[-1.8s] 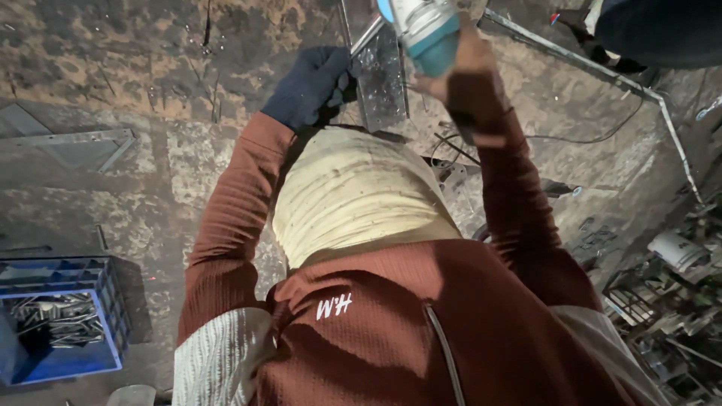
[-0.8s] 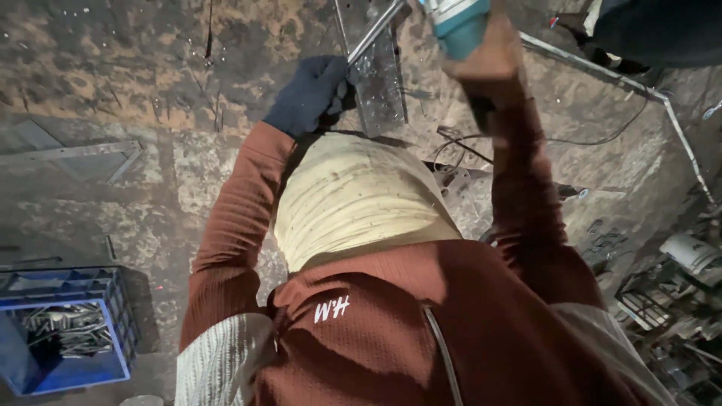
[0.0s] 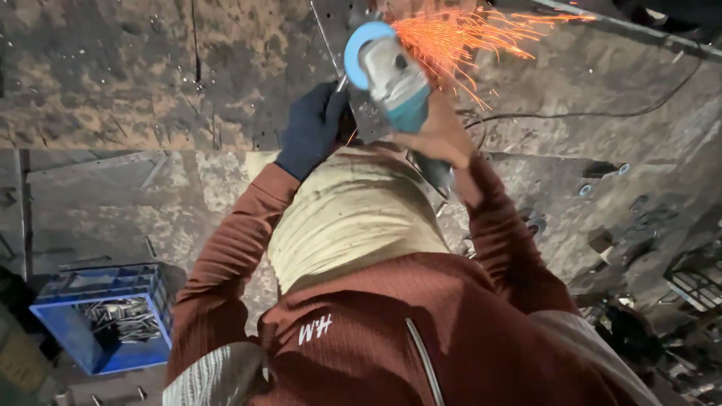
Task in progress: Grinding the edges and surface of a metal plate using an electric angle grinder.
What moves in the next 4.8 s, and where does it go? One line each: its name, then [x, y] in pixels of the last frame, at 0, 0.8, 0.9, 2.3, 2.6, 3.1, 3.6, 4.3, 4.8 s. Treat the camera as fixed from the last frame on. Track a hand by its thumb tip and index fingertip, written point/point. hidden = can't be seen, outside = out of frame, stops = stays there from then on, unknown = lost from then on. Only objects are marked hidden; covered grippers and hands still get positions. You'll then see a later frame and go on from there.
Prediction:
left hand: [342, 93]/[344, 99] [346, 97]/[347, 97] [346, 99]/[347, 93] [343, 97]/[350, 112] [335, 96]/[345, 111] [335, 98]/[341, 117] stops
right hand: [398, 131]/[411, 73] [398, 144]/[403, 100] [399, 137]/[407, 89] [401, 142]/[404, 95] [403, 149]/[408, 89] [402, 137]/[419, 84] [397, 152]/[397, 106] [400, 144]/[404, 103] [398, 144]/[410, 82]

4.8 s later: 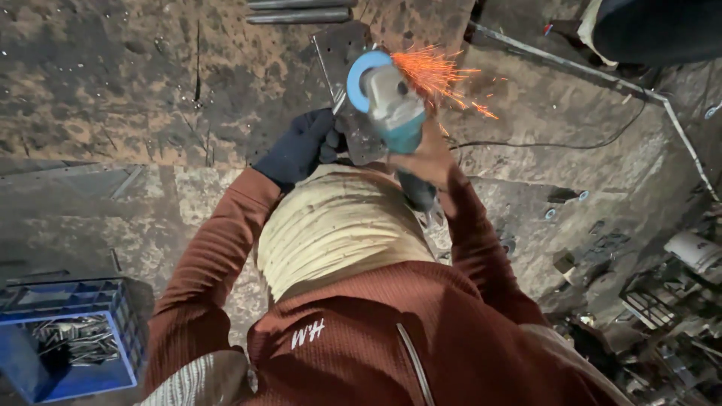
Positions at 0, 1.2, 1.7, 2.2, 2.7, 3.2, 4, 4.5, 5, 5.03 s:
teal angle grinder with blue disc: [399, 122] [425, 114] [412, 113] [422, 111] [382, 114] [391, 99] [398, 98] [387, 93] stops
shiny steel rod: [341, 100] [343, 79] [338, 87] [333, 86] [314, 104] [319, 98] stops
left hand: [330, 116]/[337, 131] [319, 108]/[328, 124] [318, 108]/[325, 128] [309, 106]/[317, 128] [300, 112]/[306, 133] [308, 115]/[307, 111] [300, 113]/[307, 124] [301, 113]/[307, 129] stops
right hand: [390, 160]/[403, 104] [417, 153]/[415, 137] [403, 148]/[407, 120] [411, 144]/[427, 117] [376, 144]/[386, 92] [382, 126]/[401, 86] [381, 127]/[391, 85] [372, 127]/[378, 88] [377, 118]/[380, 81] [375, 120]/[378, 81]

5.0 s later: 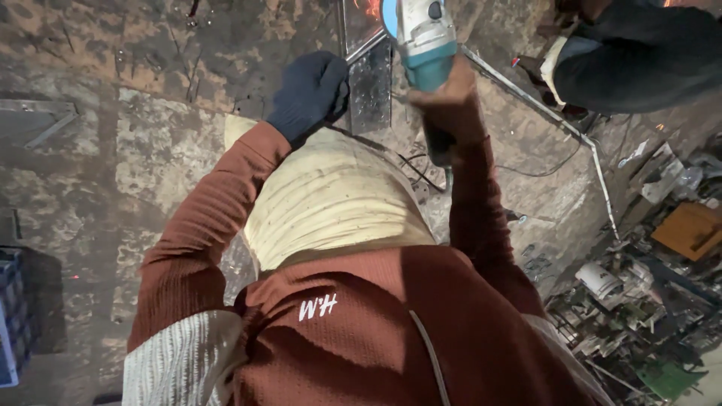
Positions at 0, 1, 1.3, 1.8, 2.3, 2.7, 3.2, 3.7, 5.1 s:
teal angle grinder with blue disc: [430, 62] [426, 51] [421, 53] [423, 57] [434, 57] [468, 69] [426, 93] [428, 96] [424, 88]
shiny steel rod: [363, 48] [357, 43] [357, 48] [360, 51] [373, 49] [389, 36] [382, 41] [390, 30] [375, 49]
left hand: [344, 62]/[343, 86] [339, 59]/[340, 87] [341, 63]/[340, 79] [345, 61]/[346, 88] [352, 62]/[349, 71] [357, 61]/[355, 69] [364, 67]/[359, 72] stops
right hand: [410, 92]/[422, 53] [407, 84]/[420, 40] [408, 92]/[417, 41] [415, 96]/[418, 40] [419, 96]/[436, 36] [446, 100]/[461, 72] [410, 127]/[420, 92] [415, 129]/[436, 81] [409, 118]/[421, 80]

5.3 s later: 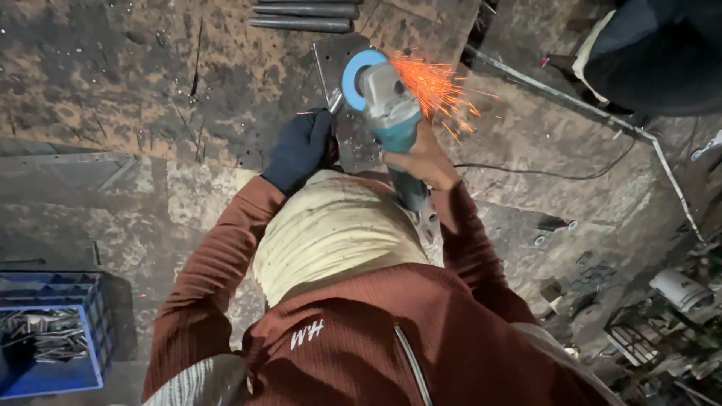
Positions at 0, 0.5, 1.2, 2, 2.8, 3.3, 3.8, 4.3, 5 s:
teal angle grinder with blue disc: [394, 122] [401, 121] [417, 141] [396, 105] [394, 85] [391, 79] [390, 94] [373, 114] [387, 111]
shiny steel rod: [336, 101] [341, 84] [335, 71] [329, 101] [323, 94] [321, 92] [321, 103] [322, 103] [328, 105]
left hand: [327, 115]/[329, 130] [324, 114]/[329, 134] [302, 101]/[303, 92] [312, 121]/[314, 119] [307, 113]/[307, 111] [308, 109]/[306, 108] [310, 117]/[309, 121] [316, 115]/[312, 108] [316, 118]/[312, 114]
right hand: [385, 159]/[391, 113] [389, 151]/[394, 121] [403, 169]/[416, 135] [387, 141]/[380, 139] [377, 120]/[403, 67] [377, 116]/[396, 77] [379, 125]/[405, 89] [363, 141]/[379, 112] [377, 143]/[387, 106]

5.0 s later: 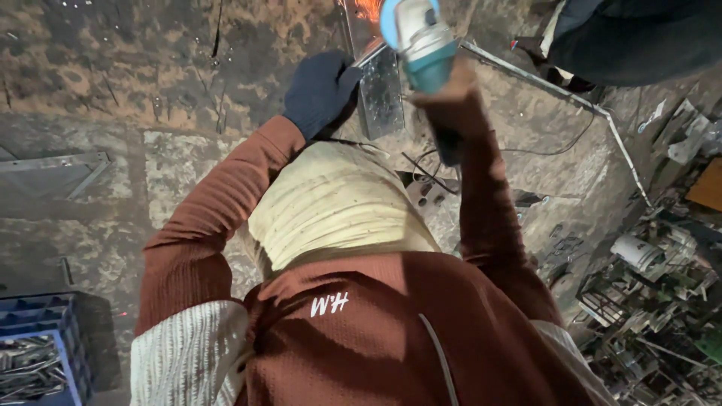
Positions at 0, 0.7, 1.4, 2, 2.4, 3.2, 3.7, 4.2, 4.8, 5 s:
teal angle grinder with blue disc: [429, 63] [425, 62] [428, 70] [435, 62] [444, 59] [452, 91] [421, 91] [412, 102] [416, 92] [411, 101]
shiny steel rod: [369, 56] [370, 56] [374, 55] [378, 49] [380, 46] [388, 42] [376, 51] [365, 64] [369, 56] [364, 66]
left hand: [358, 70]/[351, 68] [362, 68]/[352, 69] [367, 64]/[360, 80] [362, 64]/[358, 83] [362, 62]/[360, 83] [366, 66]/[360, 70] [370, 73]/[364, 69] [367, 75]/[362, 70] [366, 76]/[361, 74] [367, 75]/[362, 68]
right hand: [419, 96]/[427, 59] [411, 98]/[428, 53] [405, 108]/[425, 57] [417, 97]/[437, 58] [420, 91]/[440, 48] [440, 122]/[446, 90] [406, 124]/[416, 94] [400, 136]/[418, 88] [401, 123]/[413, 89] [401, 136]/[417, 83]

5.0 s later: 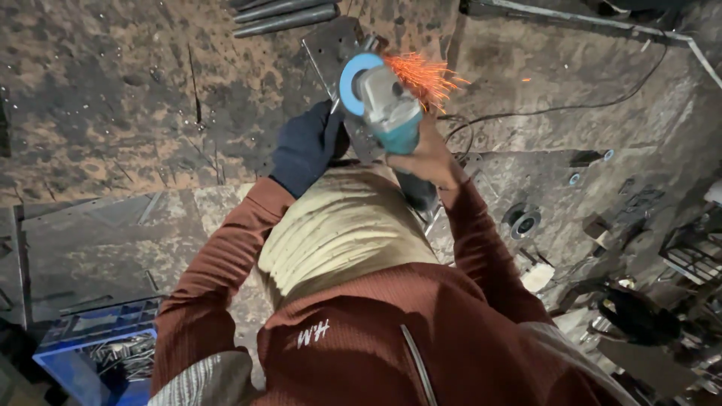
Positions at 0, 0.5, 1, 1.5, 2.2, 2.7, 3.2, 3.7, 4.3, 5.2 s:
teal angle grinder with blue disc: [394, 124] [408, 109] [396, 125] [404, 106] [403, 113] [404, 112] [400, 118] [403, 113] [415, 111] [403, 117]
shiny steel rod: [336, 104] [343, 88] [339, 102] [344, 92] [342, 96] [342, 93] [337, 96] [340, 94] [346, 77] [331, 94]
left hand: [339, 114]/[335, 104] [341, 115]/[336, 106] [340, 118]/[332, 110] [340, 118]/[335, 105] [338, 115]/[339, 119] [334, 109]/[339, 129] [335, 108]/[341, 127] [338, 109]/[339, 121] [330, 110]/[339, 130] [320, 116]/[323, 116]
right hand: [390, 160]/[395, 105] [396, 145]/[409, 103] [388, 162]/[395, 116] [392, 145]/[403, 103] [392, 150]/[403, 108] [395, 148]/[403, 110] [395, 152]/[408, 104] [396, 146]/[409, 99] [400, 143]/[409, 111] [392, 150]/[391, 124]

